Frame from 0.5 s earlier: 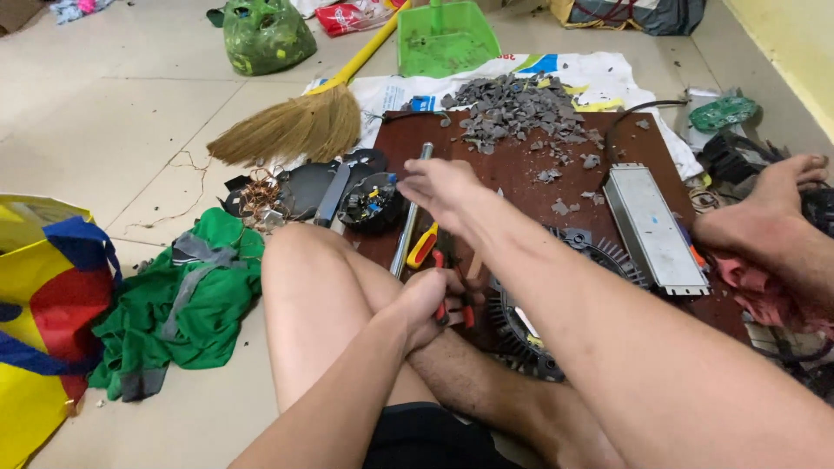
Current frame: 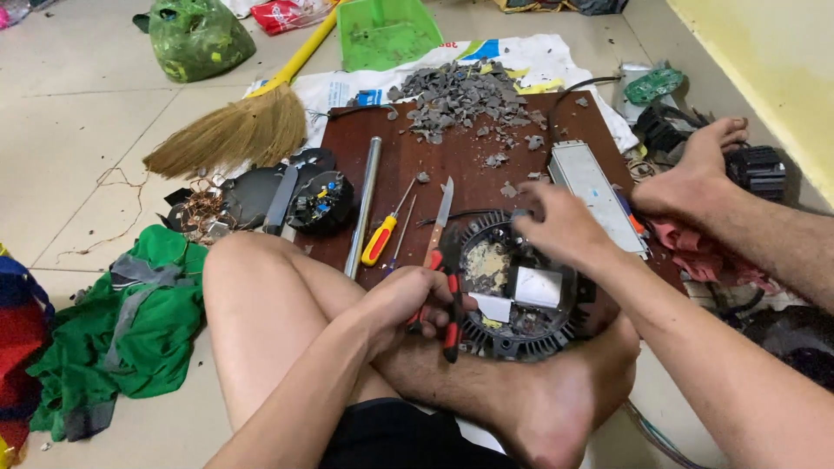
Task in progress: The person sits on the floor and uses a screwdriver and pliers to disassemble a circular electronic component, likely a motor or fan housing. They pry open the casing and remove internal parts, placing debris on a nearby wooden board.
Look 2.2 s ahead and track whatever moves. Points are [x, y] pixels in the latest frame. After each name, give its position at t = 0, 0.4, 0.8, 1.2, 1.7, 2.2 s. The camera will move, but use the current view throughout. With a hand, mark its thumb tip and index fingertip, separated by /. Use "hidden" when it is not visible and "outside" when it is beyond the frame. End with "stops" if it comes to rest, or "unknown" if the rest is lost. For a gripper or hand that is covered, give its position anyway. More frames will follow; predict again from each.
red and black handled pliers: [443, 310] [441, 318] [428, 293] [438, 280] [481, 299] [489, 271]
left hand: [455, 297]/[459, 294] [459, 313]/[459, 314] [473, 284]/[461, 289] [473, 270]/[469, 279] [494, 273]/[498, 275] [494, 252]/[481, 261]
right hand: [510, 222]/[510, 190] [493, 239]/[505, 215] [500, 236]/[508, 212] [515, 230]/[521, 214] [525, 231]/[534, 219] [518, 225]/[531, 226]

